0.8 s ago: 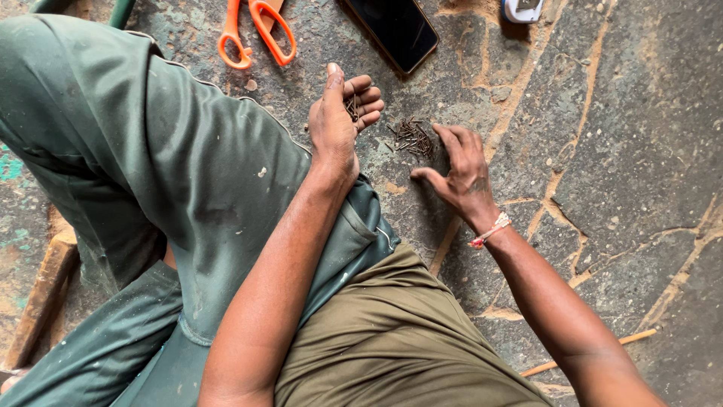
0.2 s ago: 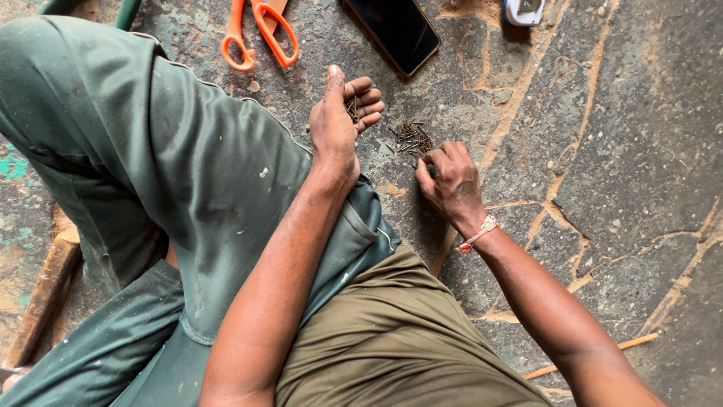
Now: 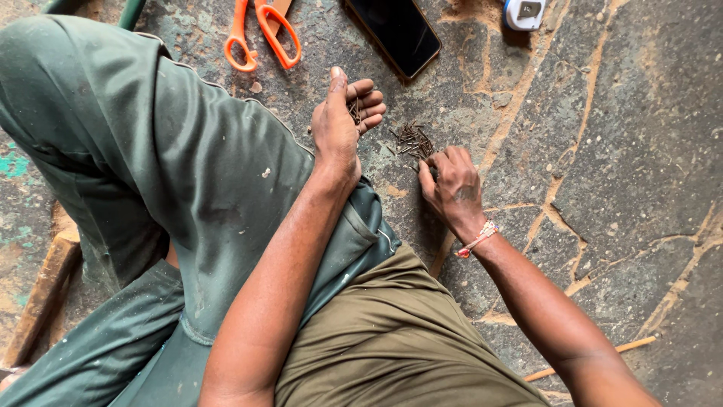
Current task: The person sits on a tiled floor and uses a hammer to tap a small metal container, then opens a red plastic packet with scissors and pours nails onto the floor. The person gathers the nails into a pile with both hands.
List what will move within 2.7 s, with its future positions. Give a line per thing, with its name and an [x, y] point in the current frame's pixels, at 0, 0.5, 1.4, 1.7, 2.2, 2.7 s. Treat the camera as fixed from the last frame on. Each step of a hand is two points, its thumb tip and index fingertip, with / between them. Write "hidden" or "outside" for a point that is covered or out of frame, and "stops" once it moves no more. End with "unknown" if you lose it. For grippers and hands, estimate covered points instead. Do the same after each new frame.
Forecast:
handful of small dark nails: [355, 112] [355, 111] [363, 105] [354, 103] [349, 95] [352, 104]
left hand: [334, 72]/[370, 85] [334, 71]/[371, 84] [342, 61]/[378, 77] [329, 64]/[366, 76] [327, 60]/[361, 72] [324, 61]/[368, 72]
right hand: [424, 165]/[433, 167] [425, 163]/[431, 160] outside [443, 79]/[443, 63] [388, 144]/[399, 116] [401, 147]/[407, 122]

